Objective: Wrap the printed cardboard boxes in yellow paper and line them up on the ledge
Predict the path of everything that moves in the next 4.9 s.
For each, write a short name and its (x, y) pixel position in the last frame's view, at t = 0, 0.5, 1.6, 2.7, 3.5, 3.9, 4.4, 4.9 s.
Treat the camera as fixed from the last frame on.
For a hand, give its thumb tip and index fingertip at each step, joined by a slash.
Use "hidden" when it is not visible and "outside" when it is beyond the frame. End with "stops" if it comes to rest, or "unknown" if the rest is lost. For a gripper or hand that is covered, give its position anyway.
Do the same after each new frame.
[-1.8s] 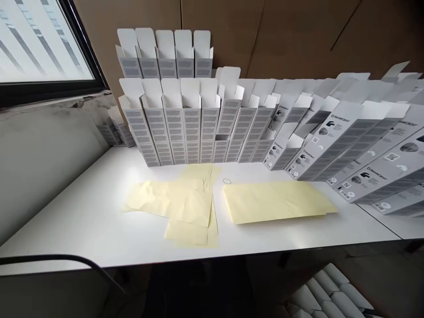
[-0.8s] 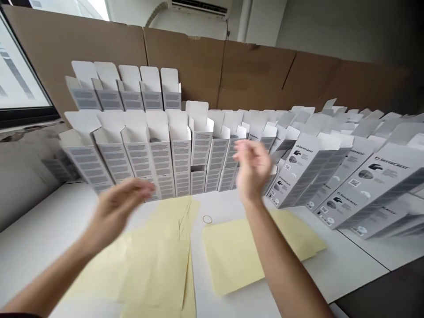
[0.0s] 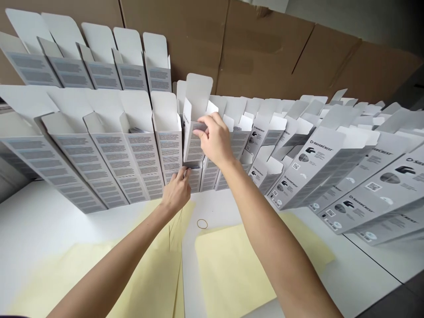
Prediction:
white printed cardboard box: (195, 134) (196, 138) (196, 138) (191, 138) (192, 143) (193, 145) (194, 142) (184, 145)
left hand: (186, 183)/(190, 169) (184, 184)/(190, 169) (194, 149)/(200, 128) (189, 135)/(192, 123) (191, 143)/(192, 136) (190, 142)/(191, 138) (184, 151)/(196, 135) (142, 228)/(151, 225)
right hand: (197, 130)/(195, 124) (196, 132)/(198, 131) (206, 139)/(194, 134) (195, 190)/(184, 167) (197, 188)/(193, 175) (193, 184)/(192, 181) (202, 169)/(200, 172) (185, 204)/(183, 205)

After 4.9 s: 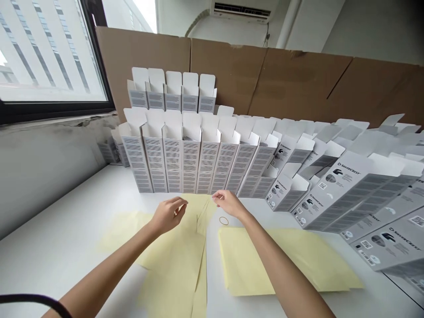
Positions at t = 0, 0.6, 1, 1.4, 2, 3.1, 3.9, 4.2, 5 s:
white printed cardboard box: (121, 148) (121, 148) (121, 148) (121, 148) (106, 150) (154, 237) (164, 236) stops
yellow paper sheet: (285, 259) (285, 259) (285, 259) (285, 259) (285, 259) (285, 259) (276, 261) (267, 265) (261, 268)
left hand: (184, 206)/(189, 207) (106, 226)/(110, 223) (101, 181)/(103, 179) (108, 159)/(109, 158) (109, 170)/(106, 168) (157, 263)/(154, 252) (252, 301)/(263, 277) outside/(258, 303) (269, 235)/(259, 234)
right hand: (214, 199)/(212, 199) (123, 220)/(122, 217) (104, 178)/(104, 175) (116, 150)/(116, 148) (105, 152)/(104, 153) (167, 278)/(182, 241) (301, 289)/outside (303, 278)/(311, 293) (290, 251)/(288, 238)

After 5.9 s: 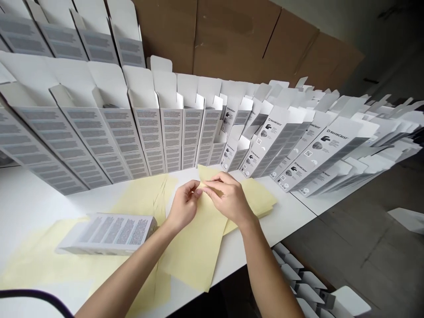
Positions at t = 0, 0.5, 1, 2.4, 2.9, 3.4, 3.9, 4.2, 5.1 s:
yellow paper sheet: (201, 230) (194, 235) (195, 240) (193, 238) (192, 241) (192, 240) (193, 240) (195, 239) (193, 242)
left hand: (204, 188)/(205, 193) (196, 191)/(198, 196) (197, 193)/(199, 197) (196, 192)/(202, 194) (196, 195)/(196, 199) (195, 195)/(197, 198) (195, 193)/(201, 194) (195, 192)/(201, 190) (144, 246)/(142, 222)
right hand: (206, 187)/(202, 185) (204, 185)/(201, 187) (203, 185)/(204, 189) (202, 184)/(204, 184) (201, 186)/(204, 185) (204, 182)/(205, 186) (205, 182)/(205, 186) (204, 181)/(205, 185) (206, 177)/(208, 180)

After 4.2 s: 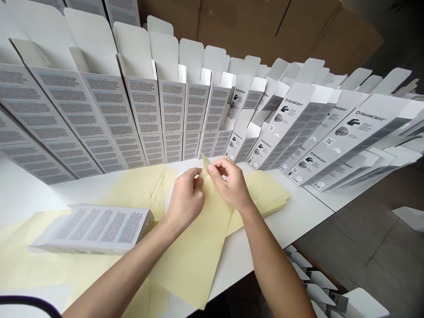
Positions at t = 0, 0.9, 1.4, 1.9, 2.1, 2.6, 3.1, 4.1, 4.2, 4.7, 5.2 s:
yellow paper sheet: (199, 237) (191, 243) stops
small round clear sticker: (207, 170) (209, 169) (111, 223) (109, 247) (108, 250) (109, 255) (112, 255) (103, 252) (100, 253) (104, 250) hidden
left hand: (199, 181)/(206, 179) (136, 245)/(132, 216) (122, 251)/(114, 227) (118, 250)/(116, 227) (118, 251)/(116, 227) (118, 250)/(116, 227) (118, 251)/(115, 227) (119, 250)/(114, 234) stops
right hand: (211, 167)/(211, 173) (212, 165)/(213, 169) (119, 221)/(119, 228) (118, 242)/(114, 248) (118, 243)/(115, 250) (118, 252)/(118, 258) (119, 255)/(120, 259) (109, 246)/(107, 251) (107, 248)/(106, 251) (96, 261)/(107, 246) (103, 248)/(107, 236)

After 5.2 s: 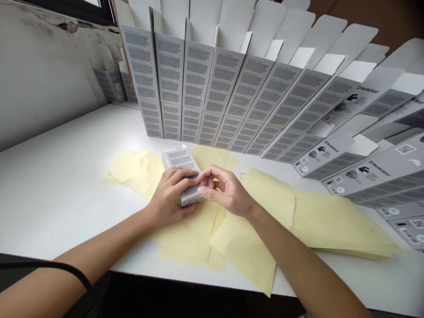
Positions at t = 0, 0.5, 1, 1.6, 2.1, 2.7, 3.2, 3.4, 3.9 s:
white printed cardboard box: (184, 175) (184, 175) (184, 175) (185, 175) (184, 175) (182, 180) (245, 152) (328, 139) outside
left hand: (197, 199)/(201, 186) (196, 199)/(200, 184) (197, 199)/(200, 184) (197, 199)/(200, 183) (197, 199)/(201, 182) (174, 171)/(169, 167) unknown
right hand: (198, 191)/(200, 184) (199, 187)/(198, 182) (198, 187)/(197, 182) (201, 191)/(195, 182) (201, 197)/(196, 183) (192, 179)/(197, 189) (241, 203)/(277, 150) (302, 186)/(360, 150) (397, 128)/outside

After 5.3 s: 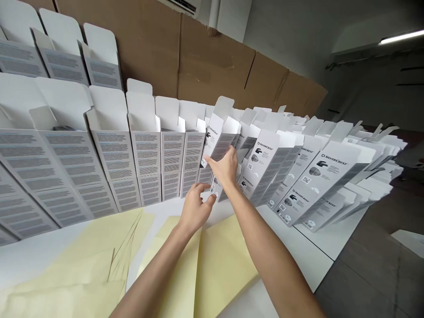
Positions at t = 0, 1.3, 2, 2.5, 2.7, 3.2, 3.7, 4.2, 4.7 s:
white printed cardboard box: (219, 143) (221, 145) (218, 142) (220, 141) (225, 134) (225, 134) hidden hidden hidden
left hand: (213, 194)/(213, 188) (211, 193)/(211, 187) (209, 190)/(210, 185) (208, 188)/(208, 183) (203, 183)/(203, 177) (101, 222)/(113, 213) outside outside outside
right hand: (206, 156)/(228, 144) (211, 160)/(210, 130) (208, 156)/(208, 128) (212, 157)/(211, 130) (210, 171)/(210, 154) (114, 244)/(108, 239) outside outside outside

